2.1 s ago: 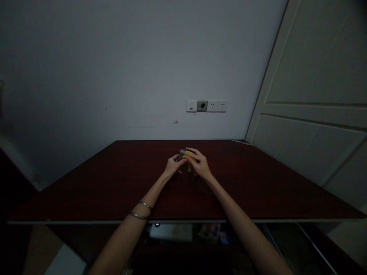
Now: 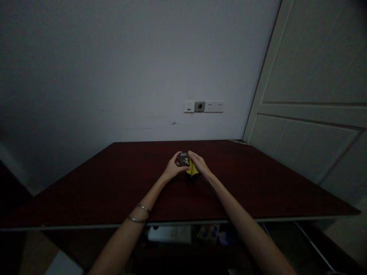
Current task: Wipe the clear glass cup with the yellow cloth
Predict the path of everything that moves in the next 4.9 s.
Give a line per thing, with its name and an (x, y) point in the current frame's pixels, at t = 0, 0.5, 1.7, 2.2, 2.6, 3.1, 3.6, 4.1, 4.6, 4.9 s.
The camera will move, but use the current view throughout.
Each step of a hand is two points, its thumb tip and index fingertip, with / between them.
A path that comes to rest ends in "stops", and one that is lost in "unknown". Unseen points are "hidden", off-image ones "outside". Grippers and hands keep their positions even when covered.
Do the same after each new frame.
left hand: (189, 168)/(183, 153) (189, 171)/(184, 152) (189, 172)/(184, 154) (189, 168)/(184, 155) (188, 166)/(184, 156) (188, 168)/(183, 157) (188, 170)/(184, 158) (187, 163)/(185, 158) (185, 161)/(184, 159) (187, 168)/(186, 156)
right hand: (190, 154)/(187, 152) (192, 154)/(189, 151) (188, 156)/(186, 154) (189, 157)/(185, 154) (189, 159)/(186, 156) (186, 163)/(183, 161) (186, 162)/(183, 159) (189, 159)/(188, 151) (184, 170)/(187, 150) (186, 165)/(189, 149)

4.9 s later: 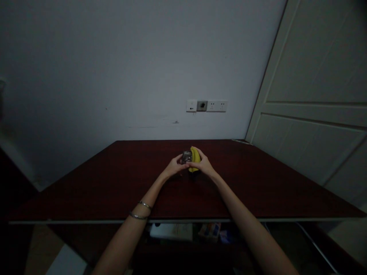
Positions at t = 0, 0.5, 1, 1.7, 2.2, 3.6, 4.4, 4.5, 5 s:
yellow cloth: (195, 158) (195, 161) (192, 167) (189, 158) (186, 159) (188, 159) (196, 164) (197, 164) (192, 166)
left hand: (189, 166)/(188, 155) (192, 170)/(189, 156) (189, 165)/(185, 154) (188, 168)/(186, 154) (187, 168)/(185, 155) (187, 166)/(185, 159) (192, 167)/(189, 159) (193, 167)/(190, 160) (187, 160)/(187, 165)
right hand: (188, 163)/(192, 147) (188, 160)/(190, 152) (189, 160)/(186, 154) (186, 162)/(181, 158) (183, 164)/(179, 161) (184, 163)/(181, 161) (193, 153)/(191, 151) (195, 152)/(193, 150) (186, 169)/(187, 150)

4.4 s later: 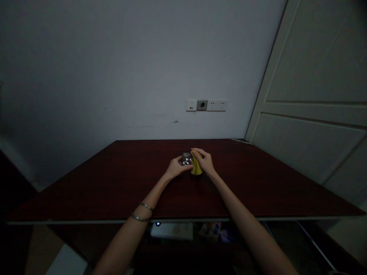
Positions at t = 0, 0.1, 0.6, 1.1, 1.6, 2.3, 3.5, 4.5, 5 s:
yellow cloth: (196, 163) (197, 164) (192, 166) (195, 168) (193, 168) (195, 163) (191, 160) (192, 162) (189, 160)
left hand: (192, 167)/(189, 158) (193, 167)/(190, 160) (187, 159)/(186, 165) (189, 167)/(188, 166) (190, 171)/(186, 153) stops
right hand: (193, 152)/(191, 150) (195, 151)/(193, 149) (186, 169)/(187, 150) (188, 162)/(189, 151) (188, 159)/(185, 157) (191, 154)/(197, 146) (187, 158)/(184, 153) (187, 157)/(184, 153) (186, 160)/(183, 156)

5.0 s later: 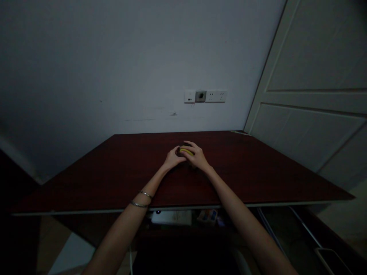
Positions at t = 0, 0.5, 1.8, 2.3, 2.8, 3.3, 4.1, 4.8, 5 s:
yellow cloth: (188, 151) (191, 155) (193, 156) (195, 158) (194, 154) (189, 154) (192, 153) (189, 149) (191, 150)
right hand: (184, 152)/(181, 148) (185, 151)/(183, 147) (187, 151)/(184, 148) (189, 148)/(187, 147) (193, 142)/(190, 141) (182, 161)/(184, 141) (185, 149)/(186, 147) (187, 139)/(186, 138) (188, 140)/(187, 139)

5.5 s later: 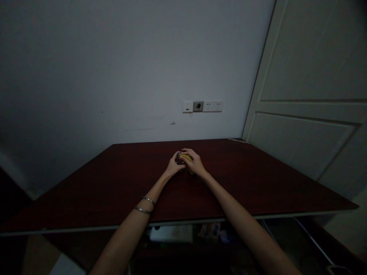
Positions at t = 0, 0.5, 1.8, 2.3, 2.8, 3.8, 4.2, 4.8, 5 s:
left hand: (187, 166)/(182, 153) (189, 166)/(182, 152) (188, 170)/(184, 152) (188, 163)/(183, 152) (187, 164)/(181, 152) (187, 163)/(182, 153) (188, 164)/(183, 153) (185, 158)/(185, 158) (184, 158)/(185, 159)
right hand: (183, 157)/(181, 155) (185, 156)/(183, 154) (186, 155)/(185, 153) (186, 154)/(183, 151) (184, 159)/(182, 157) (186, 158)/(183, 155) (189, 151)/(187, 150) (183, 167)/(185, 148) (183, 165)/(185, 148)

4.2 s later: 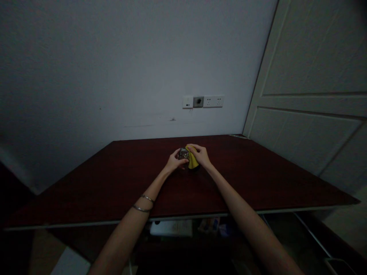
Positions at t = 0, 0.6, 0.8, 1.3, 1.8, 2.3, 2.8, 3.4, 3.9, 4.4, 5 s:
left hand: (188, 160)/(183, 149) (185, 154)/(185, 154) (184, 154)/(184, 156) (189, 163)/(184, 149) (188, 163)/(183, 149) (189, 162)/(184, 151) (188, 163)/(182, 150) (191, 168)/(186, 152) (190, 166)/(185, 152) (188, 163)/(183, 152) (189, 161)/(183, 153)
right hand: (189, 147)/(186, 146) (183, 163)/(185, 144) (183, 161)/(185, 144) (186, 151)/(185, 149) (188, 148)/(186, 148) (187, 152)/(184, 149) (186, 153)/(183, 150) (187, 150)/(186, 149) (186, 152)/(183, 151) (184, 153)/(181, 153) (184, 157)/(181, 154)

